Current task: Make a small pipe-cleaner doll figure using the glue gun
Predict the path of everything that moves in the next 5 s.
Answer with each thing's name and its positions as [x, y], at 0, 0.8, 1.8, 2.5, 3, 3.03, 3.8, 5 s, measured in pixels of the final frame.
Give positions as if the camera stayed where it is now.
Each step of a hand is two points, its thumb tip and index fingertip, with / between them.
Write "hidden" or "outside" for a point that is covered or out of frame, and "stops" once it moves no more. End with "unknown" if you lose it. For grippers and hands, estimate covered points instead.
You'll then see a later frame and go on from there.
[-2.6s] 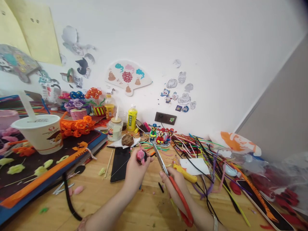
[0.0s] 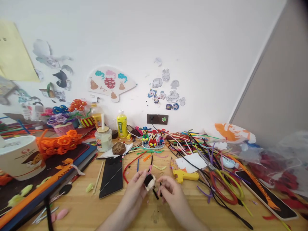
pink and black pipe-cleaner doll: [149, 181] [156, 178] [156, 180] [159, 185] [156, 182] [156, 181] [150, 172] [149, 174]
yellow glue gun: [183, 175] [183, 175] [183, 175] [183, 175] [183, 175] [183, 175] [183, 163] [179, 178]
short black pipe-cleaner piece: [160, 188] [163, 181] [161, 185] [162, 185] [162, 185] [162, 184] [168, 202] [168, 202]
left hand: [149, 170]/[149, 174] [159, 181]/[159, 170] [158, 187]/[161, 173] [162, 193]/[163, 178] [161, 188]/[161, 176] [161, 185]/[160, 175] [153, 172]/[149, 169] [153, 172]/[150, 171]
right hand: [158, 187]/[157, 182] [163, 180]/[163, 180] [163, 180]/[164, 183] [164, 179]/[165, 182] [165, 178]/[166, 182] [164, 180]/[165, 184] [187, 168]/[183, 161] [173, 183]/[175, 183]

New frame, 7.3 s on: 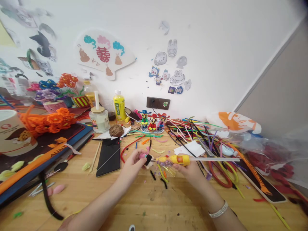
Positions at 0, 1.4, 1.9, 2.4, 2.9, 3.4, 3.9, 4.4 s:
pink and black pipe-cleaner doll: [146, 158] [147, 159] [145, 156] [147, 157] [150, 159] [153, 161] [158, 167] [158, 166]
yellow glue gun: [178, 159] [180, 158] [180, 161] [190, 164] stops
short black pipe-cleaner piece: [164, 184] [164, 184] [164, 184] [165, 173] [166, 162] [168, 158] [171, 156] [163, 163]
left hand: [149, 157]/[147, 154] [148, 156]/[147, 155] [146, 154]/[145, 153] [148, 156]/[146, 154] [151, 159]/[146, 155] [157, 166]/[155, 157] [161, 169]/[157, 159] [159, 168]/[157, 160]
right hand: [172, 163]/[171, 159] [173, 161]/[173, 158] [191, 163]/[183, 155] [166, 173]/[164, 177] [166, 161]/[166, 160] [172, 157]/[169, 151] [175, 156]/[170, 155] [168, 161]/[168, 165]

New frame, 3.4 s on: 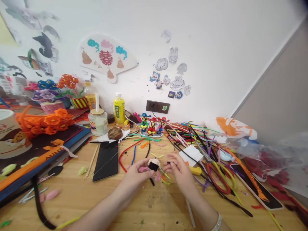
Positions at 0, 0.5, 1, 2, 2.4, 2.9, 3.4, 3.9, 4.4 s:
pink and black pipe-cleaner doll: [152, 166] [158, 172] [157, 171] [160, 174] stops
short black pipe-cleaner piece: [168, 163] [171, 161] [163, 168] hidden hidden hidden hidden hidden hidden
left hand: [156, 171]/[155, 162] [161, 175]/[156, 163] [159, 173]/[157, 165] [161, 175]/[158, 170] stops
right hand: [171, 162]/[168, 156] [174, 161]/[170, 160] [167, 166]/[167, 170] [163, 169]/[167, 173] [165, 168]/[166, 170] [165, 168]/[165, 171] [164, 167]/[163, 165] [164, 167]/[163, 166] [165, 168]/[165, 167]

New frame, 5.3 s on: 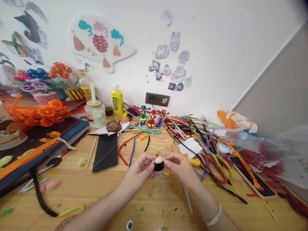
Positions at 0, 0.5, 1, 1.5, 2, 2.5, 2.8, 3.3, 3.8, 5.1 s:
left hand: [160, 164]/[156, 163] [159, 164]/[154, 162] [161, 164]/[155, 162] [160, 164]/[156, 163] [160, 164]/[156, 163] [160, 164]/[155, 163] [160, 163]/[154, 161] [159, 163]/[154, 161] [160, 164]/[155, 162] [149, 152]/[149, 157]
right hand: [164, 161]/[164, 161] [163, 162]/[164, 163] [162, 163]/[164, 164] [162, 163]/[165, 165] [161, 163]/[164, 166] [161, 164]/[163, 166] [163, 162]/[161, 163] [161, 166]/[163, 164] [162, 164]/[164, 165] [161, 161]/[158, 156]

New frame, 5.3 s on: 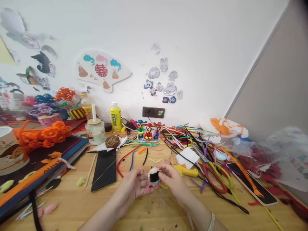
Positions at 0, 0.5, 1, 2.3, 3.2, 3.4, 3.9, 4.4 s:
pink and black pipe-cleaner doll: [154, 178] [153, 182] [163, 165] [152, 175] [143, 166] [149, 169] [154, 175] [153, 177]
short black pipe-cleaner piece: hidden hidden [150, 188] [150, 188] [151, 181] [157, 171] [157, 173] [156, 175]
left hand: [147, 170]/[142, 174] [147, 169]/[144, 174] [137, 159]/[135, 167] [154, 174]/[153, 172] [145, 165]/[142, 156] [149, 168]/[149, 161] [152, 172]/[152, 166] [153, 173]/[152, 171]
right hand: [159, 173]/[156, 167] [157, 187]/[154, 175] [169, 163]/[165, 168] [162, 171]/[160, 175] [158, 179]/[155, 182] [163, 170]/[161, 175] [162, 173]/[160, 175] [160, 174]/[159, 172]

